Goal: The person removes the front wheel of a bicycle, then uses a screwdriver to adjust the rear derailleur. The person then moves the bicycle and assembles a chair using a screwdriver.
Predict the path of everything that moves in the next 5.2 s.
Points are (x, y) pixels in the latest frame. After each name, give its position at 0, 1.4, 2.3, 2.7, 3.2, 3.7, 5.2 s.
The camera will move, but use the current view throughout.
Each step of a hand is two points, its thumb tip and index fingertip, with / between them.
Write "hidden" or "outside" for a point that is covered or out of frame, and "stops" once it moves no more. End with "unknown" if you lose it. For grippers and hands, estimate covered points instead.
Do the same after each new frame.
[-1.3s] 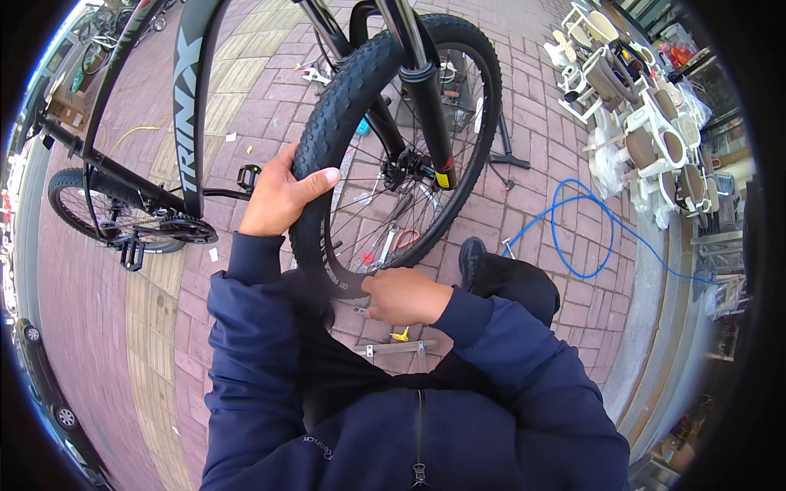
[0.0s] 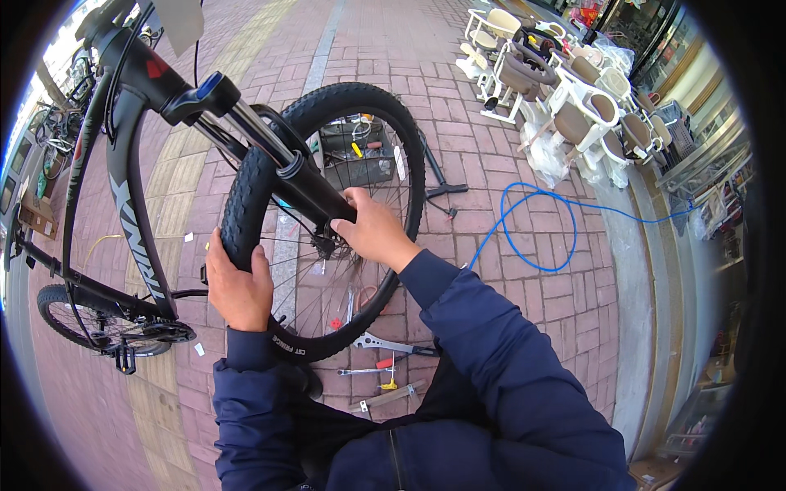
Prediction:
black TRINX mountain bike: (141, 252) (140, 251) (185, 237) (222, 215) (198, 217) (184, 230) (171, 279)
left hand: (254, 249)/(214, 227) (347, 203)/(341, 199) (432, 183)/(425, 173) (454, 175)/(446, 168) (404, 202)/(385, 180) (173, 242)/(165, 247) (166, 244)/(168, 241)
right hand: (339, 221)/(351, 197) (345, 241)/(355, 219) (414, 213)/(425, 193) (430, 206)/(436, 191) (398, 216)/(399, 199) (386, 231)/(388, 229) (400, 228)/(412, 215)

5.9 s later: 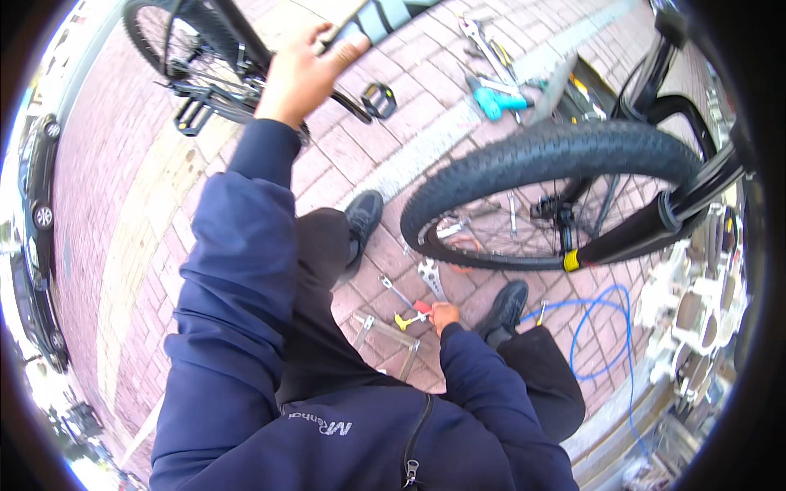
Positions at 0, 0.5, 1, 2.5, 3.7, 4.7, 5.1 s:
yellow T-handle hex screwdriver: (408, 320) (291, 298) (168, 128) outside outside outside outside
left hand: (362, 44)/(327, 27) (378, 259)/(361, 228) (308, 157)/(318, 165) (98, 258)/(104, 264) (117, 63)/(118, 67) outside outside
right hand: (432, 303)/(427, 306) (437, 194)/(425, 184) (219, 75)/(220, 61) (178, 9)/(193, 12) (162, 5)/(168, 15) outside outside

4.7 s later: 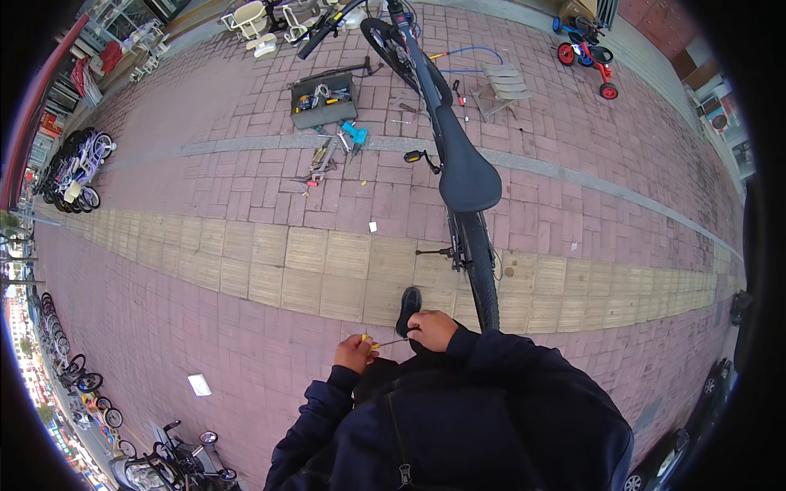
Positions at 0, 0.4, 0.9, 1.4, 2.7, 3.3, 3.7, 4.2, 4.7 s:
black TRINX mountain bike: (442, 135) (442, 135) (442, 135) (442, 135) (449, 165) (449, 170) (446, 186) stops
yellow T-handle hex screwdriver: (375, 342) (379, 283) (376, 238) hidden (443, 257) (445, 257) stops
left hand: (369, 338)/(373, 341) (382, 270)/(386, 278) (325, 193)/(327, 197) (391, 188)/(395, 189) (451, 153)/(469, 154) (456, 153)/(464, 146) (441, 230)/(456, 211) (451, 219)/(453, 208) (461, 218)/(466, 221)
right hand: (409, 334)/(413, 328) (378, 280)/(382, 265) (372, 238)/(380, 240) (397, 251)/(398, 258) (444, 259)/(444, 256) (445, 255)/(445, 256) (447, 252)/(448, 256) (450, 248)/(447, 249) (451, 248)/(445, 245)

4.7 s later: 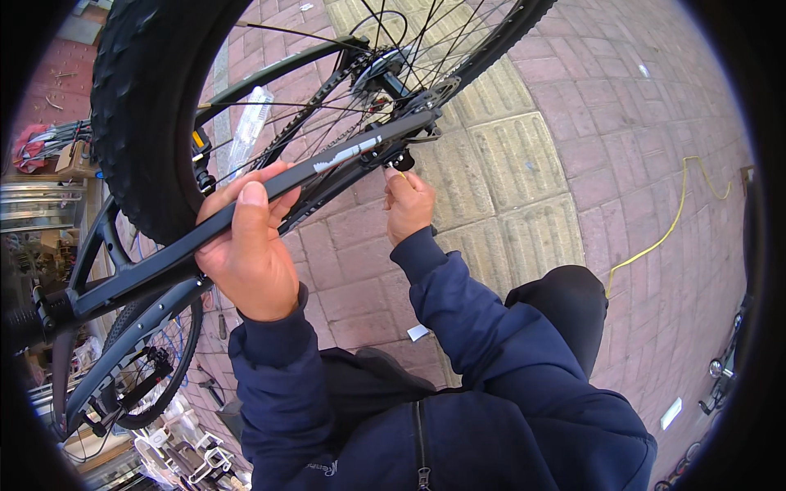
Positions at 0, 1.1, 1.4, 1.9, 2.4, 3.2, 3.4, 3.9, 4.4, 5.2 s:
yellow T-handle hex screwdriver: (399, 177) (414, 178) (413, 174) (413, 175) (412, 172) (413, 172) (420, 174) (421, 178) (409, 177) (402, 179)
left hand: (243, 184)/(254, 166) (251, 181)/(258, 162) (249, 182)/(257, 164) (252, 183)/(256, 167) (251, 183)/(257, 168) (275, 185)/(281, 171) (376, 191)/(374, 184) (380, 167)/(380, 145) (378, 171)/(381, 147) (373, 175)/(379, 157)
right hand: (388, 172)/(388, 186) (399, 171)/(395, 183) (398, 168)/(394, 182) (395, 169)/(400, 180) (394, 169)/(397, 183) (400, 164)/(401, 175) (405, 167)/(405, 178) (404, 176)/(405, 189) (391, 176)/(394, 188) (381, 174)/(385, 190)

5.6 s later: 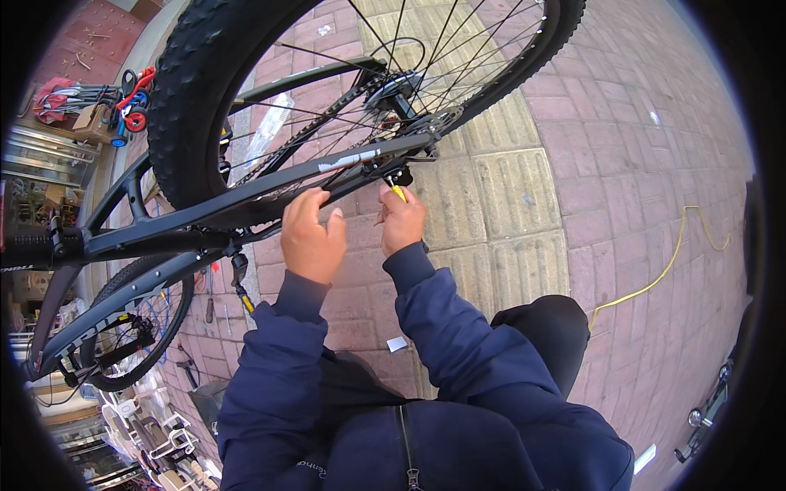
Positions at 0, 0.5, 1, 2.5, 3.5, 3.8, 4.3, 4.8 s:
right hand: (383, 187)/(381, 199) (388, 188)/(389, 197) (393, 188)/(391, 198) (395, 181)/(393, 191) (402, 179)/(401, 194) (400, 182)/(399, 195) (385, 186)/(384, 193) (392, 184)/(389, 197)

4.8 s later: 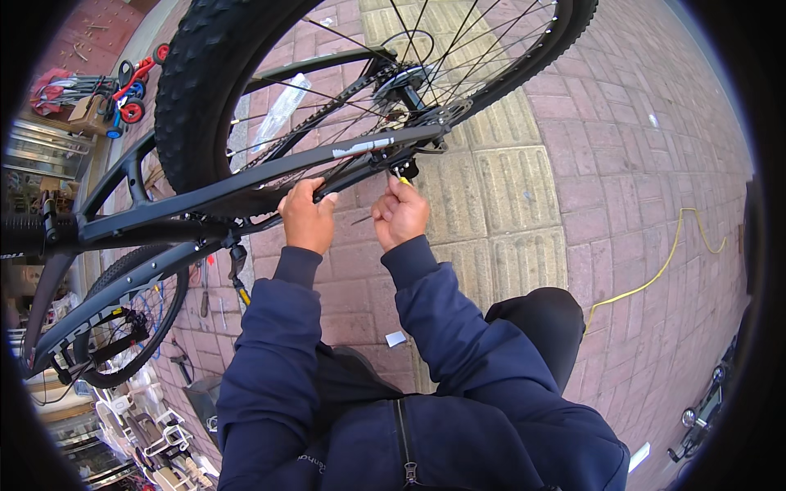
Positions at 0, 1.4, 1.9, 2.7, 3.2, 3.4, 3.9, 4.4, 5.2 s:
black TRINX mountain bike: (188, 230) (188, 230) (188, 230) (203, 219) (201, 218) (199, 221) stops
yellow T-handle hex screwdriver: (403, 183) (363, 216) (373, 244) (364, 219) (365, 214) (365, 213) (350, 259) (347, 267) (350, 267)
left hand: (332, 197)/(321, 183) (346, 197)/(348, 201) (370, 191)/(364, 176) (241, 225)/(241, 241) (235, 214)/(236, 235) (230, 210)/(234, 234) (224, 219)/(210, 225) (226, 225)/(213, 210) (225, 225)/(210, 211)
right hand: (396, 176)/(393, 189) (376, 185)/(354, 214) (381, 194)/(365, 207) (360, 198)/(355, 222) (364, 193)/(356, 217) (363, 191)/(355, 216) (334, 212)/(334, 233) (326, 224)/(328, 243) (330, 223)/(331, 241)

